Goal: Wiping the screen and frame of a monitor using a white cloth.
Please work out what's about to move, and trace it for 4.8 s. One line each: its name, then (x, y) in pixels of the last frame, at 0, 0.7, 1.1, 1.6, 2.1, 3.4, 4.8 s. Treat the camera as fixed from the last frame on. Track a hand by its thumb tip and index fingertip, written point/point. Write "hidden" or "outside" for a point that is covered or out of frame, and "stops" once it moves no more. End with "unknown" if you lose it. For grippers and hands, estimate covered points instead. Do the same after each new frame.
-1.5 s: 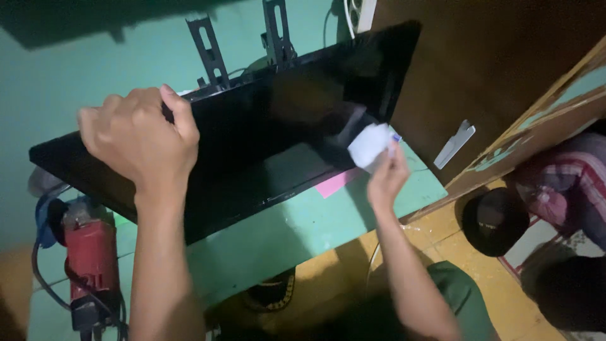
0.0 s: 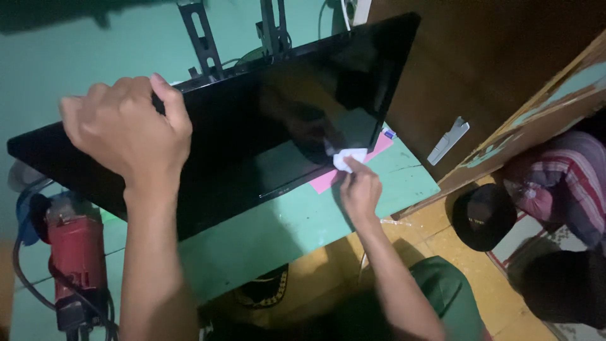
white cloth: (349, 158) (397, 136) (372, 147) (341, 165) (373, 122) (306, 163) (346, 130)
right hand: (350, 172)/(347, 156) (392, 152)/(393, 132) (372, 160)/(370, 143) (344, 175)/(341, 165) (371, 144)/(374, 115) (310, 184)/(301, 161) (353, 152)/(355, 131)

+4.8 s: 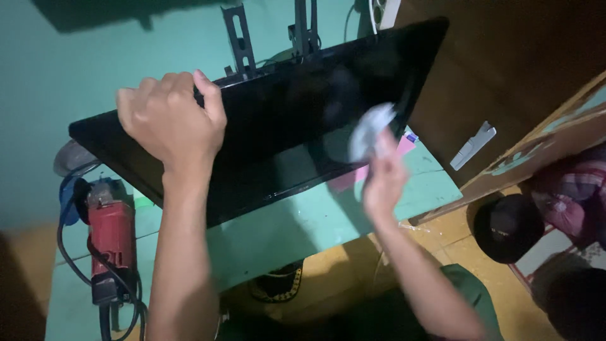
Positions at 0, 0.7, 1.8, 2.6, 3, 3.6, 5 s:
white cloth: (370, 131) (327, 125) (306, 150) (304, 129) (377, 110) (376, 117) (423, 55)
right hand: (376, 153)/(379, 132) (335, 153)/(323, 130) (324, 179)/(313, 148) (310, 160)/(297, 135) (375, 135)/(375, 107) (376, 145)/(369, 117) (417, 94)/(424, 56)

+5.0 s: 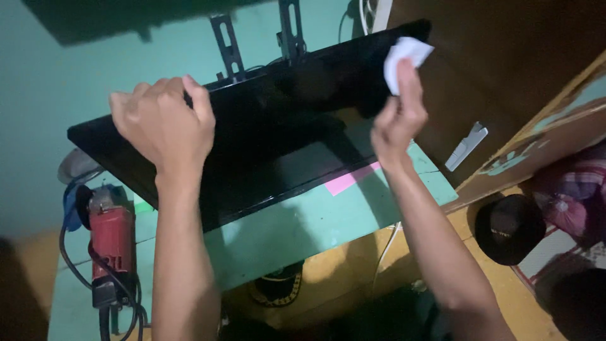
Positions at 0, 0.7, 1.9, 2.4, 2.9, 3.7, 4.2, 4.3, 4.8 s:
white cloth: (405, 62) (367, 21) (379, 41) (333, 52) (388, 30) (379, 40) (346, 52) (326, 56) (338, 55)
right hand: (402, 98)/(406, 62) (374, 59)/(358, 32) (374, 55)/(364, 33) (325, 81)/(323, 43) (368, 50)/(372, 27) (361, 61)/(366, 36) (309, 80)/(327, 45) (288, 88)/(308, 50) (309, 88)/(324, 48)

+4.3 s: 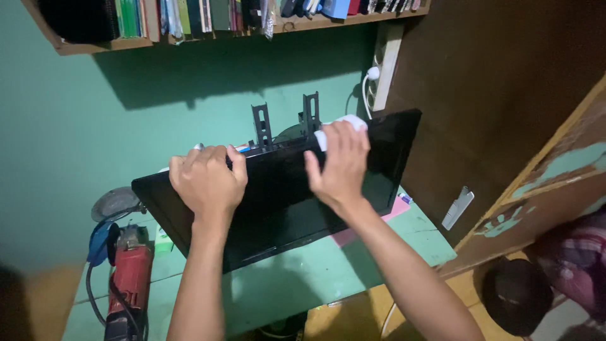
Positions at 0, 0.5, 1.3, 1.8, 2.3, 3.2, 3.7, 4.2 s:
white cloth: (340, 132) (349, 131) (353, 129) (336, 136) (398, 118) (360, 127) (395, 115) (338, 133)
right hand: (308, 153)/(326, 127) (325, 153)/(339, 125) (314, 155)/(339, 126) (314, 158)/(327, 127) (368, 138)/(383, 114) (333, 158)/(349, 124) (359, 138)/(381, 114) (311, 164)/(331, 128)

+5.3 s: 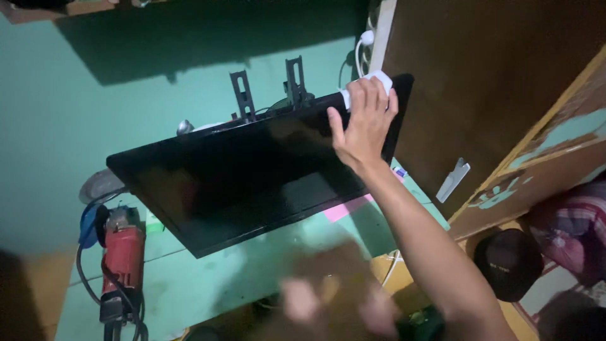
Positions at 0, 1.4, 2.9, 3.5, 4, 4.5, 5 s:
white cloth: (366, 89) (363, 90) (399, 82) (334, 100) (378, 87) (336, 96) (323, 103)
left hand: (271, 176)/(270, 184) (189, 113)/(180, 131) (190, 120)/(187, 134) stops
right hand: (328, 113)/(350, 85) (332, 114)/(347, 87) (367, 110)/(386, 79) (297, 137)/(320, 96) (348, 115)/(364, 84) (307, 140)/(328, 94) (304, 137)/(315, 99)

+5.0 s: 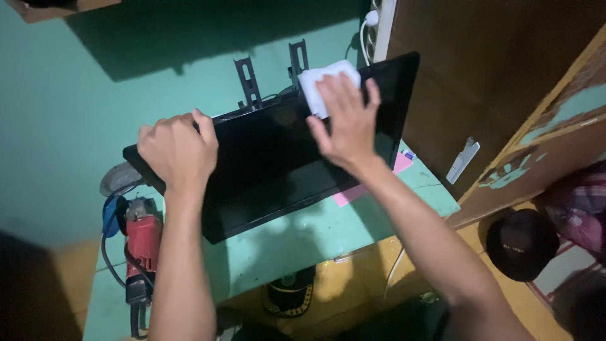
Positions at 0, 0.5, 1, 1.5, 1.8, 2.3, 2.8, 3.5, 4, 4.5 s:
white cloth: (329, 86) (391, 62) (300, 96) (366, 73) (401, 60) (333, 86) (407, 61) (415, 67) (413, 62) (412, 104)
left hand: (196, 111)/(193, 124) (194, 112)/(191, 126) (193, 115)/(192, 125) (195, 112)/(192, 126) (194, 111)/(190, 126) (194, 112)/(190, 127) (195, 113)/(191, 128) (191, 115)/(184, 139) (184, 116)/(178, 137) (184, 122)/(180, 130)
right hand: (311, 122)/(320, 83) (365, 95)/(381, 61) (280, 138)/(289, 94) (344, 104)/(358, 66) (372, 88)/(387, 57) (312, 119)/(325, 79) (397, 73)/(402, 54) (409, 78)/(410, 59) (422, 94)/(419, 57) (418, 128)/(411, 99)

